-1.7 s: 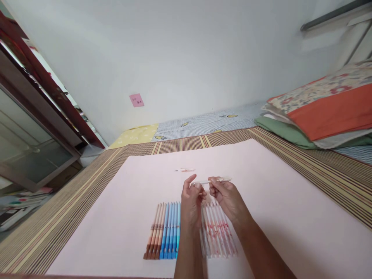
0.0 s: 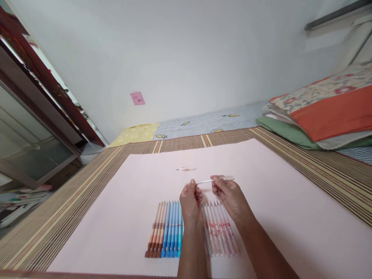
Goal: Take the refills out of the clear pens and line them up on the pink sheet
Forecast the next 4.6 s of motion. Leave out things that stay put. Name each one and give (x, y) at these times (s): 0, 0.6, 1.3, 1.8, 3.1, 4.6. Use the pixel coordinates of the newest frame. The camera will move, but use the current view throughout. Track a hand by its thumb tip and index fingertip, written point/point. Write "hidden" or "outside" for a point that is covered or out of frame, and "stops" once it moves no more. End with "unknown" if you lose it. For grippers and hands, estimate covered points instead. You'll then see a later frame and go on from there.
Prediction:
clear pen barrel with orange print: (224, 179) (204, 190) (207, 200) (208, 208) (212, 208) (199, 205)
white pen refill: (203, 182) (197, 178) (204, 184) (218, 174) (221, 175) (193, 171)
clear pen grip section: (191, 184) (188, 184) (196, 185) (199, 184) (199, 182) (191, 175)
left hand: (194, 179)/(196, 187) (186, 179)/(189, 185) (198, 180)/(196, 188) (198, 184)/(197, 183) (199, 183)/(197, 179) (185, 186)/(183, 186)
right hand: (213, 177)/(212, 179) (199, 187)/(202, 190) (211, 182)/(205, 178) (226, 179)/(220, 179) (226, 179)/(220, 179) (196, 175)/(195, 174)

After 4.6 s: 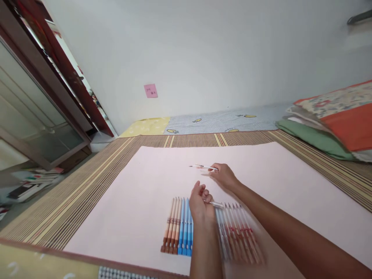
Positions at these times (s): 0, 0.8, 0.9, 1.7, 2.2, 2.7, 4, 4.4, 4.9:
clear pen barrel with orange print: (216, 205) (220, 205) (220, 205) (220, 205) (221, 206) (223, 206) (224, 207) stops
white pen refill: (208, 168) (204, 167) (203, 166) (202, 167) (204, 173) (201, 172) stops
clear pen grip section: (206, 173) (201, 170) (201, 170) (199, 170) (199, 170) hidden hidden hidden hidden
left hand: (202, 183)/(199, 183) (205, 184)/(204, 183) (206, 184)/(204, 183) (207, 184)/(206, 184) (208, 185)/(207, 183) (209, 184)/(208, 184) (211, 185)/(211, 183) stops

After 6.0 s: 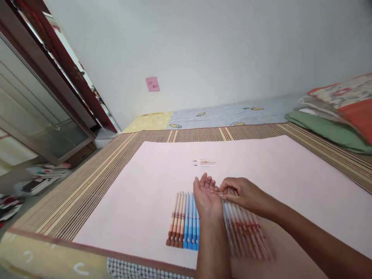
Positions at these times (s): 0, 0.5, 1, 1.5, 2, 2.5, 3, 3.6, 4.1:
clear pen barrel with orange print: (223, 194) (216, 172) (206, 165) stops
left hand: (196, 176)/(205, 174) (190, 181)/(196, 177) (197, 180)/(200, 177) (199, 180)/(202, 177) (201, 180)/(203, 177) (201, 180)/(204, 177) (202, 180)/(205, 178) (195, 180)/(197, 177) (188, 180)/(191, 175)
right hand: (223, 196)/(223, 196) (217, 171)/(220, 174) (212, 166)/(211, 168) (210, 165)/(211, 168) (214, 163)/(211, 164) (223, 160)/(217, 160) (193, 161)/(191, 162) (219, 166)/(220, 171) outside/(312, 278)

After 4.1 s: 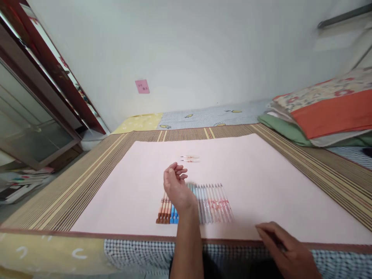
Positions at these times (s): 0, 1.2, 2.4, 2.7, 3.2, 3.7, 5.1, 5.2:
clear pen barrel with pink print: (229, 211) (234, 211) (244, 171) (231, 173) (226, 178) stops
clear pen grip section: (223, 191) (226, 191) (223, 164) (210, 166) (207, 180) (203, 182) (204, 178) (204, 178)
left hand: (173, 169)/(175, 165) outside/(190, 264) (195, 259)/(194, 250) (197, 177)/(193, 180) (204, 178)/(201, 176) (199, 175)/(203, 183) (203, 174)/(205, 178) (209, 176)/(206, 176)
right hand: (260, 233)/(258, 231) (238, 222)/(227, 213) (247, 170)/(242, 174) (234, 172)/(229, 178) (220, 177)/(215, 179) (213, 177)/(212, 184) (216, 176)/(214, 180) (217, 176)/(215, 180)

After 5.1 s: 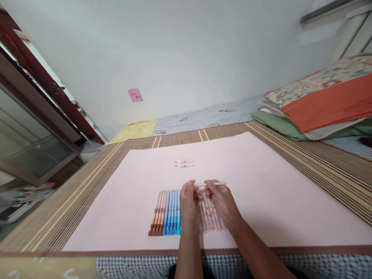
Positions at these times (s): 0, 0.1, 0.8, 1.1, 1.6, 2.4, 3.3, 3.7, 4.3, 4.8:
clear pen barrel with pink print: (217, 184) (217, 184) (216, 184) (217, 184) (223, 182) (201, 190) (204, 211) stops
white pen refill: hidden hidden (198, 185) (198, 185) (196, 182) (190, 180) (200, 182) (208, 178) (198, 182) (200, 182)
clear pen grip section: (195, 184) (195, 185) (191, 185) (190, 186) (186, 187) (182, 185) (188, 185) (189, 184) stops
left hand: (193, 181)/(197, 184) (198, 183)/(198, 182) (191, 181)/(195, 186) (192, 182)/(192, 190) (186, 183)/(187, 189) (181, 184)/(183, 186) (191, 184)/(190, 184) (191, 184)/(190, 182) (194, 184)/(193, 187) (196, 183)/(197, 183)
right hand: (206, 181)/(206, 186) (207, 181)/(207, 186) (205, 182)/(204, 185) (206, 182)/(205, 184) (211, 181)/(212, 178) (196, 190)/(197, 191) (209, 177)/(210, 181) (220, 173)/(219, 176) (206, 183)/(206, 182) (209, 185)/(206, 187)

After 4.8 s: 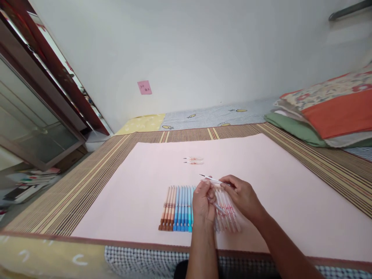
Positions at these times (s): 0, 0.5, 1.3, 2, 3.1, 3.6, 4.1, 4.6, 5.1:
clear pen barrel with pink print: (220, 209) (218, 207) (211, 202) (212, 202) (211, 202) (212, 203) stops
white pen refill: (213, 180) (209, 181) (199, 182) (204, 181) (202, 181) (202, 182) (195, 168) stops
clear pen grip section: (206, 181) (205, 180) (194, 172) (194, 166) (193, 167) (193, 167) hidden hidden hidden
left hand: (211, 180)/(210, 181) (207, 178)/(207, 183) (196, 178)/(196, 184) (198, 177)/(198, 182) (198, 178)/(197, 184) (197, 177)/(196, 183) stops
right hand: (223, 184)/(219, 185) (214, 183)/(208, 183) (201, 172)/(198, 172) (202, 167)/(199, 167) (205, 165)/(205, 167) (211, 180)/(210, 184) (203, 169)/(202, 171) stops

